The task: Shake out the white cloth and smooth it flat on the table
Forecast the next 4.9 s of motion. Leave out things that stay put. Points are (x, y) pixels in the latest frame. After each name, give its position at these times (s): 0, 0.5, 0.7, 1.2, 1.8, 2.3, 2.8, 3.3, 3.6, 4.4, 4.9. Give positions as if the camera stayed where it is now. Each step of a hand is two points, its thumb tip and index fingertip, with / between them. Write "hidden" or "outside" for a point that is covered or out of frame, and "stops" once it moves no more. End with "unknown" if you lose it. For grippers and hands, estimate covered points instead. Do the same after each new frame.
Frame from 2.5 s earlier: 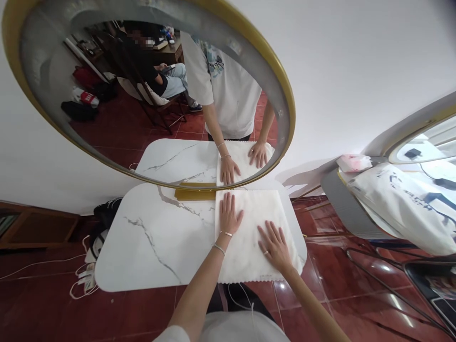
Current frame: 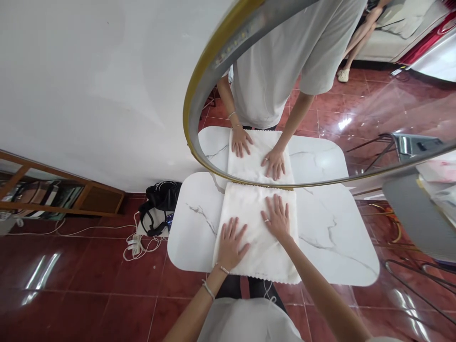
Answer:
white cloth with zigzag edges: (257, 233) (218, 228) (216, 227) (212, 214) (214, 211) (214, 205) (206, 227) (208, 226) (204, 230) (256, 235) (254, 234)
left hand: (247, 243)/(247, 225) (208, 241)/(207, 224) (206, 225)/(205, 212) (212, 191)/(209, 179) (214, 192)/(214, 181) (212, 183)/(211, 173) (197, 229)/(193, 214) (200, 230)/(199, 215) (187, 240)/(182, 225) (243, 240)/(244, 223) (239, 239)/(240, 224)
right hand: (263, 212)/(268, 197) (224, 207)/(226, 192) (227, 206)/(233, 191) (221, 190)/(226, 179) (218, 190)/(220, 179) (218, 182)/(220, 175) (213, 214)/(212, 206) (209, 235)/(213, 213) (191, 252)/(191, 228) (249, 251)/(251, 230) (246, 249)/(247, 228)

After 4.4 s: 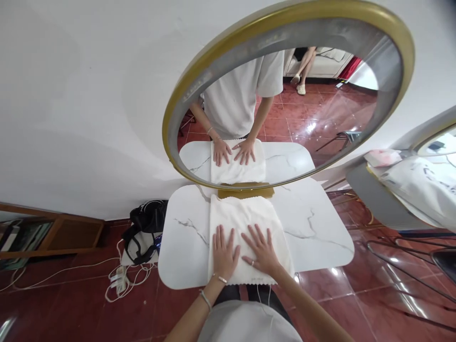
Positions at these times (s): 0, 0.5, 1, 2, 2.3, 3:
white cloth with zigzag edges: (248, 238) (246, 237) (227, 242) (266, 229) (277, 228) (288, 126)
left hand: (236, 245)/(234, 228) (233, 245)/(231, 230) (216, 252)/(211, 237) (245, 209)/(250, 205) (282, 217)/(295, 219) (304, 46)/(285, 12)
right hand: (243, 256)/(242, 234) (240, 255)/(238, 233) (225, 261)/(220, 240) (257, 249)/(258, 236) (261, 237)/(258, 224) (300, 124)/(313, 109)

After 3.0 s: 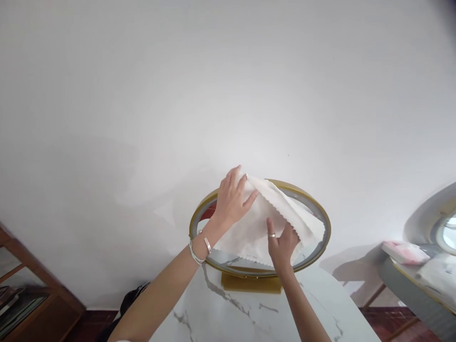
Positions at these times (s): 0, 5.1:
white cloth with zigzag edges: (261, 219) (243, 203)
left hand: (257, 190)/(250, 178) (225, 192)/(217, 181)
right hand: (269, 218)/(282, 208) (243, 214)/(247, 211)

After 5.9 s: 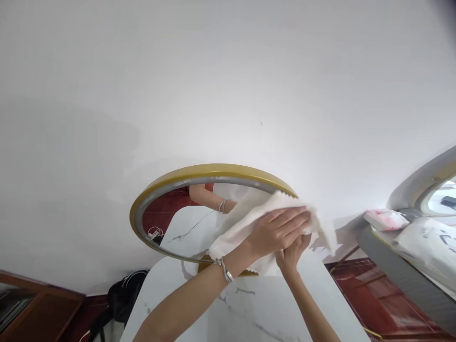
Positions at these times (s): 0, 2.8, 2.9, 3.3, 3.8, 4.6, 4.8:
white cloth with zigzag edges: (269, 229) (262, 282) (256, 290) (265, 338) outside outside outside
left hand: (291, 228)/(309, 222) (243, 288)/(245, 272) (238, 296)/(243, 281) (253, 321)/(250, 321) outside outside outside

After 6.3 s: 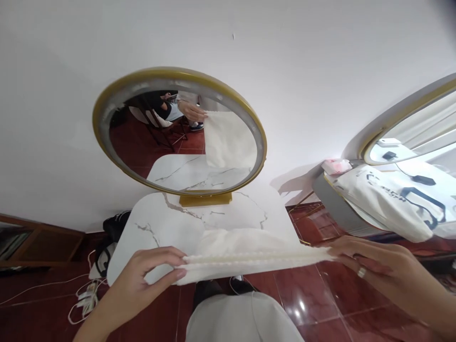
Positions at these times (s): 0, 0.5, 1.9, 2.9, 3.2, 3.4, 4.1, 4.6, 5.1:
white cloth with zigzag edges: (246, 255) (263, 237) (258, 221) (261, 214) (261, 237) (260, 231) (250, 234) (247, 234) (235, 237)
left hand: (185, 269)/(183, 272) (225, 206)/(232, 209) (249, 205)/(246, 194) (260, 235)/(258, 216) (262, 269)/(259, 244) (261, 256)/(257, 235) (246, 255)/(242, 235) (216, 208)/(221, 203) (225, 217)/(221, 203)
right hand: (338, 257)/(329, 253) (288, 196)/(284, 196) (258, 193)/(260, 186) (270, 215)/(272, 205) (272, 250)/(276, 232) (270, 239)/(273, 222) (256, 247)/(259, 229) (257, 247)/(259, 229) (238, 267)/(233, 246)

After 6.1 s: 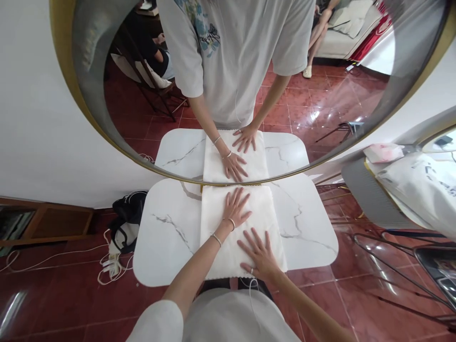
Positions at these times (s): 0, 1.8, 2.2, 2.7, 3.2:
white cloth with zigzag edges: (241, 231) (187, 219) (185, 213) (179, 223) (191, 235)
left hand: (251, 212)/(249, 194) (181, 200)/(185, 186) (182, 191)/(186, 179) (156, 230)/(148, 216) (178, 255)/(171, 237)
right hand: (241, 264)/(238, 241) (195, 194)/(192, 183) (190, 188)/(192, 179) (174, 211)/(174, 203) (193, 259)/(189, 239)

